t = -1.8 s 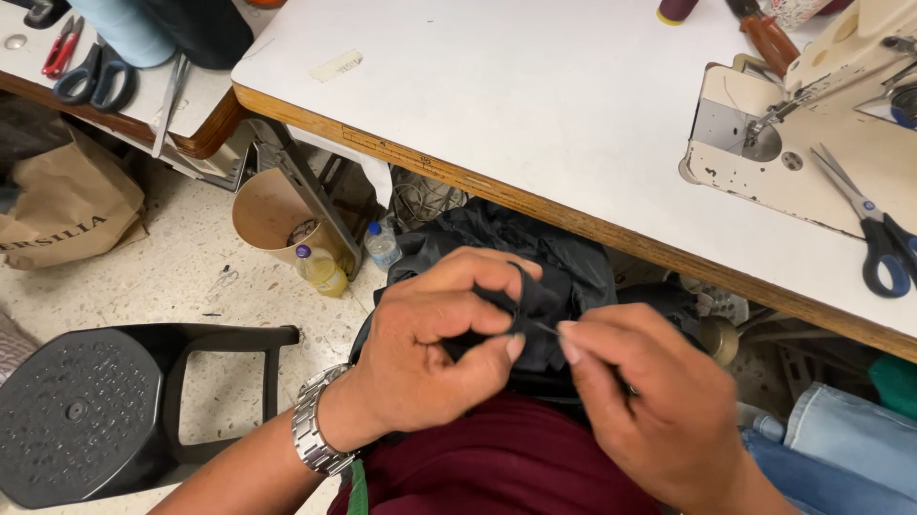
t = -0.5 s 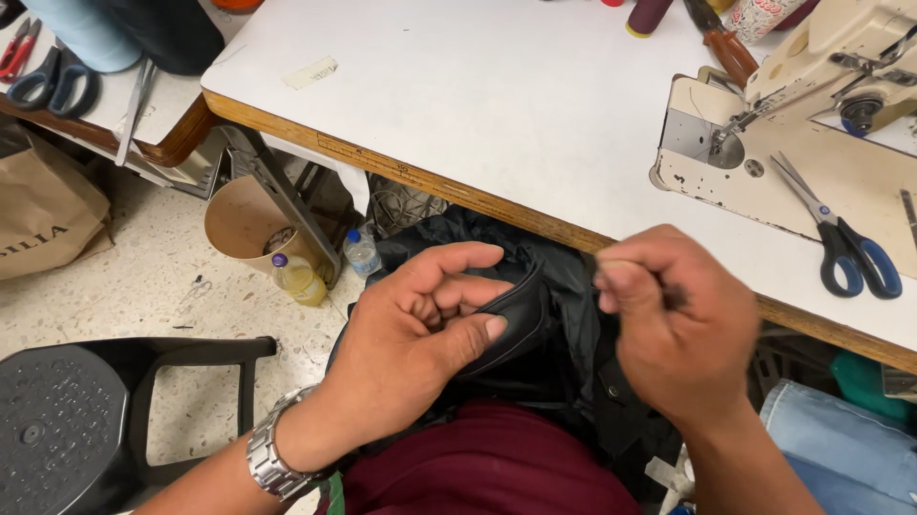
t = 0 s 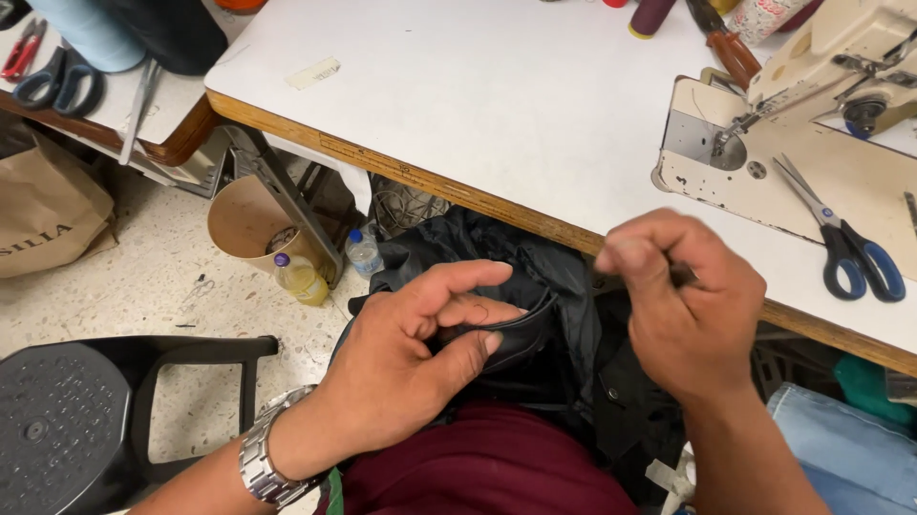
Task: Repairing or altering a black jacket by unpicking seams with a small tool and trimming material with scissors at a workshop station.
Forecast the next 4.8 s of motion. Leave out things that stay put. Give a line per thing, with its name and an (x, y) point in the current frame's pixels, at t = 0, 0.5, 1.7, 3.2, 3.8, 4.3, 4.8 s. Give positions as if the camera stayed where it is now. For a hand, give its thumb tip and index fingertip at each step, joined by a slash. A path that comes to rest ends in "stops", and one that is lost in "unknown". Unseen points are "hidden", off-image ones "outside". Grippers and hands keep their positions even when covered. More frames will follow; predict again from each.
black jacket: (516, 315) (487, 315) (480, 328) (470, 304) (469, 308) (460, 307) (459, 313)
thin metal blade with red end: (682, 275) (569, 415) hidden (518, 375) (508, 371) (509, 339) (506, 333)
left hand: (494, 339)/(510, 272) (439, 326)/(434, 316) (460, 362)/(447, 368) (431, 355)/(450, 383) (446, 352)/(438, 353) (443, 363)/(463, 318) (439, 368)/(456, 316)
right hand: (614, 251)/(595, 269) (511, 356)/(523, 358) (509, 482)/(533, 473) (472, 340)/(476, 354) (463, 338)/(455, 338) (447, 330)/(450, 297) (469, 299)/(460, 282)

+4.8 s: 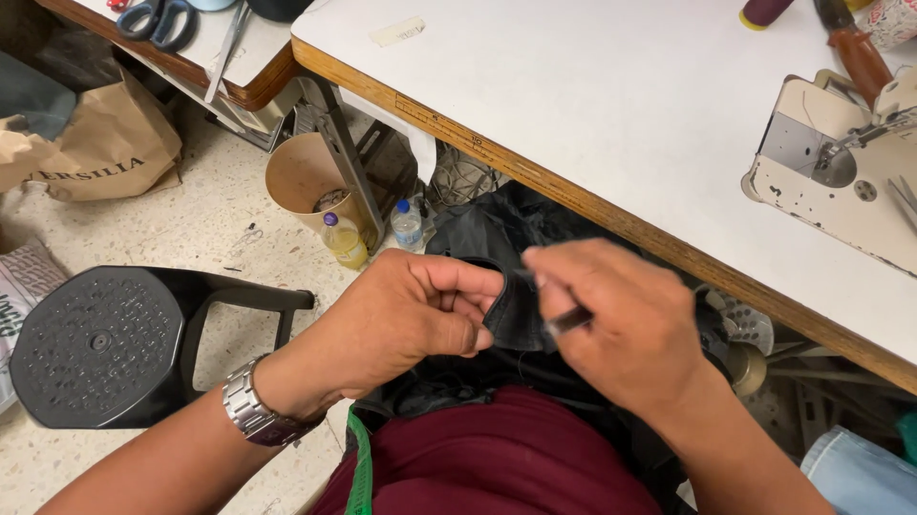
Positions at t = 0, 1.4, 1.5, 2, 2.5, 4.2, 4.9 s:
black jacket: (516, 293) (521, 302) (524, 297) (534, 293) (524, 290) (512, 337) (699, 383)
thin metal blade with red end: (570, 320) (806, 215) (778, 234) (603, 348) (601, 413) (870, 267) (870, 267)
left hand: (488, 345)/(512, 295) (474, 295)/(493, 252) (482, 291)/(499, 246) (495, 283)/(503, 239) (471, 254)/(463, 193) (244, 351)/(266, 344) (656, 373)/(690, 300)
right hand: (535, 279)/(529, 260) (787, 220)/(785, 183) (783, 242)/(803, 204) (538, 432)/(531, 432) (576, 343)/(560, 342) outside outside

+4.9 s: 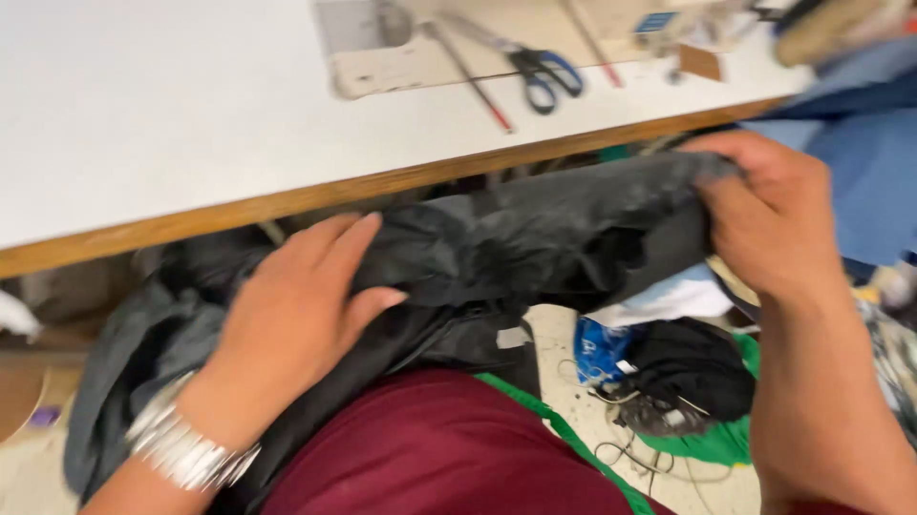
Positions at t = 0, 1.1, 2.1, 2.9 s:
black jacket: (430, 279) (265, 357) (145, 376) (207, 395)
left hand: (395, 303)/(368, 224) (320, 267)/(280, 217) outside outside
right hand: (702, 170)/(681, 163) outside (130, 92)/(106, 58) (384, 263)/(374, 245)

